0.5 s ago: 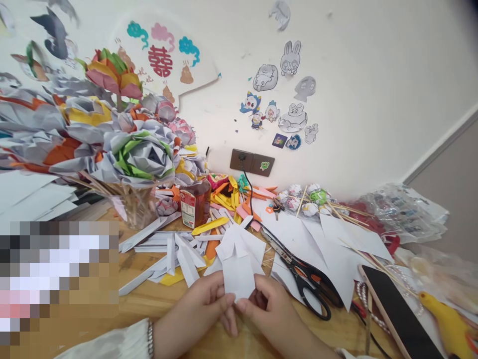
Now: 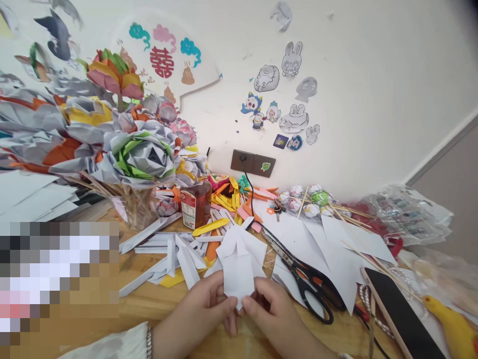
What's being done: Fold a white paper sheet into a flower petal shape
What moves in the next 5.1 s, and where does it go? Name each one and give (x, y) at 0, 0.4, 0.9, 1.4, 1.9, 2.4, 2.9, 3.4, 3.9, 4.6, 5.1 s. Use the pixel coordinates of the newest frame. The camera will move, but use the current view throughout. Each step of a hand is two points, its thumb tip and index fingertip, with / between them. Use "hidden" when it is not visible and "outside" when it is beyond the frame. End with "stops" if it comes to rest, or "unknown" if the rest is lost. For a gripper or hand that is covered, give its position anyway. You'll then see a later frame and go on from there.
white folded paper sheet: (239, 277) (241, 278) (237, 292) (238, 293) (241, 294) (241, 293) (242, 296) (239, 299) (243, 305) (244, 307) (243, 309)
left hand: (249, 301)/(246, 301) (249, 297)/(247, 302) (234, 276)/(220, 282) (234, 277)/(232, 280) (234, 280)/(234, 279) (233, 278)/(234, 278) (237, 278)/(233, 284) (241, 291)/(236, 293) (242, 295)/(240, 300) (239, 296)/(238, 304) (240, 296)/(236, 309)
right hand: (241, 297)/(244, 310) (247, 295)/(247, 311) (252, 285)/(256, 302) (253, 281)/(243, 279) (255, 281)/(246, 281) (255, 280)/(246, 278) (254, 284)/(246, 286) (248, 291)/(242, 284) (248, 293)/(240, 290) (247, 291)/(243, 293) (251, 288)/(245, 290)

